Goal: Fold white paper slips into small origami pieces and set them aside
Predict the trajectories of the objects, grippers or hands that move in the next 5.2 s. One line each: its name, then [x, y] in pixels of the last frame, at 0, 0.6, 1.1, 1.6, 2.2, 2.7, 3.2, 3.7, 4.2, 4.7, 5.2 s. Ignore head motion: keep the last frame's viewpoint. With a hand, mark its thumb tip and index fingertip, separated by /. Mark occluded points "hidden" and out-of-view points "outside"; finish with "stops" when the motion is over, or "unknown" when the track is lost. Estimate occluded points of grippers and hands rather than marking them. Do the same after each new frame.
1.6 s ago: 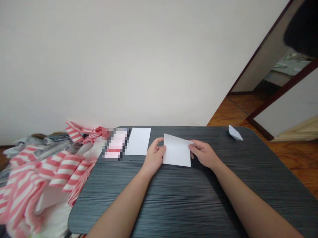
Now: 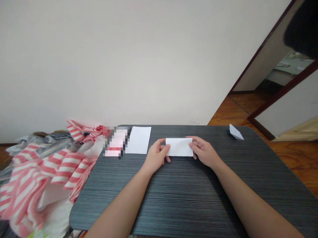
white paper slip: [179, 147] [178, 147] [178, 146] [178, 146] [178, 147] [187, 165] [188, 170] [187, 169] [186, 164] [185, 163] [184, 162]
left hand: [169, 146]/[169, 142] [169, 145]/[169, 149] [168, 145]/[169, 149] [167, 145]/[168, 149] [168, 146]/[168, 150] [176, 156]/[175, 161] [177, 159]/[174, 164] [176, 158]/[175, 163] [176, 154]/[177, 158] [175, 154]/[175, 160] [174, 152]/[173, 160]
right hand: [190, 144]/[186, 139] [191, 147]/[187, 137] [188, 147]/[185, 139] [188, 149]/[186, 136] [186, 150]/[185, 137] [184, 155]/[179, 152] [181, 154]/[181, 158] [182, 155]/[181, 159] [184, 151]/[184, 156] [184, 150]/[183, 154] [185, 151]/[187, 158]

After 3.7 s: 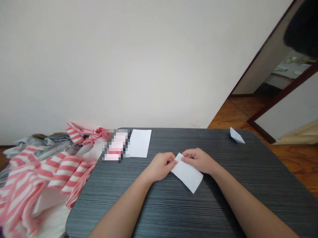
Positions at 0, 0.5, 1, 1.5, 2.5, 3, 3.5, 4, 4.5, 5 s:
white paper slip: [188, 173] [187, 168] [185, 167] [185, 166] [181, 160] [179, 152] [177, 151] [179, 154] [182, 158] [182, 162]
left hand: [177, 162]/[175, 167] [177, 158]/[177, 162] [176, 158]/[175, 164] [174, 156]/[174, 165] [170, 151]/[172, 157] [172, 149]/[172, 151] [171, 149]/[172, 157] [172, 151]/[172, 159] [176, 155]/[176, 162] [176, 156]/[174, 166]
right hand: [182, 159]/[181, 163] [185, 155]/[184, 160] [185, 154]/[184, 158] [185, 154]/[187, 162] [187, 155]/[190, 165] [188, 152]/[186, 160] [186, 156]/[184, 163] [186, 154]/[185, 164] [187, 152]/[188, 161] [189, 149]/[190, 158]

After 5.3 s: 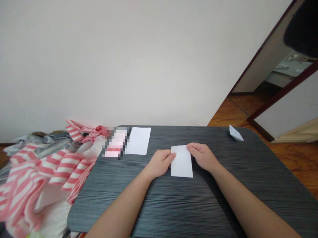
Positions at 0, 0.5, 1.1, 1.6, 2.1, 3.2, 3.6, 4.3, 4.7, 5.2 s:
white paper slip: [182, 161] [179, 153] [179, 156] [177, 153] [177, 153] [176, 157] [176, 161] stops
left hand: [175, 154]/[173, 163] [173, 151]/[175, 153] [169, 149]/[173, 149] [171, 149]/[170, 147] [171, 148]/[169, 145] [175, 154]/[176, 147] [177, 155]/[179, 159] [178, 157]/[180, 162] [178, 157]/[179, 162] [176, 154]/[176, 163]
right hand: [188, 147]/[187, 154] [185, 151]/[186, 159] [187, 153]/[180, 151] [187, 148]/[180, 146] [184, 152]/[179, 147] [181, 156]/[181, 163] [179, 159]/[180, 167] [181, 157]/[181, 160] stops

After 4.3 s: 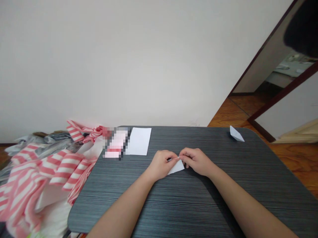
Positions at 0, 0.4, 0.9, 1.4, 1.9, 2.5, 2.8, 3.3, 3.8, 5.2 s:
white paper slip: [177, 167] [177, 166] [177, 165] [178, 161] [177, 159] [178, 156] [176, 158] [175, 156] [175, 156] [177, 159]
left hand: [179, 158]/[180, 163] [178, 158]/[180, 163] [176, 155]/[176, 164] [174, 152]/[175, 159] [171, 150]/[171, 155] [171, 149]/[172, 153] [170, 150]/[172, 154] [171, 149]/[172, 153] [170, 148]/[172, 152] [177, 156]/[177, 154]
right hand: [181, 157]/[181, 161] [181, 157]/[181, 160] [182, 156]/[181, 160] [184, 154]/[183, 158] [186, 152]/[186, 156] [187, 150]/[187, 155] [185, 152]/[186, 157] [185, 153]/[182, 152] [184, 158]/[180, 154] [184, 154]/[183, 158]

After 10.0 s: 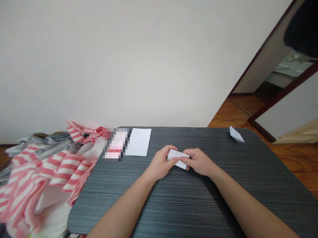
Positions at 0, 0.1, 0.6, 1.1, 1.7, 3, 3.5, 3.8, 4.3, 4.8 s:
white paper slip: [178, 159] [178, 158] [176, 155] [177, 151] [177, 156] [177, 157] [176, 157] [176, 157] stops
left hand: [179, 159]/[178, 151] [178, 158]/[177, 151] [176, 155]/[173, 145] [175, 152]/[178, 149] [176, 156]/[178, 159] [175, 154]/[177, 157] [175, 154]/[177, 157] [175, 154]/[177, 157] [175, 155]/[178, 160] [176, 156]/[178, 162]
right hand: [181, 159]/[184, 165] [181, 158]/[183, 164] [187, 151]/[182, 153] [187, 152]/[182, 153] [184, 153]/[179, 151] [187, 149]/[181, 154] [184, 152]/[184, 161] [184, 154]/[184, 161] [183, 155]/[184, 161] [182, 156]/[183, 163]

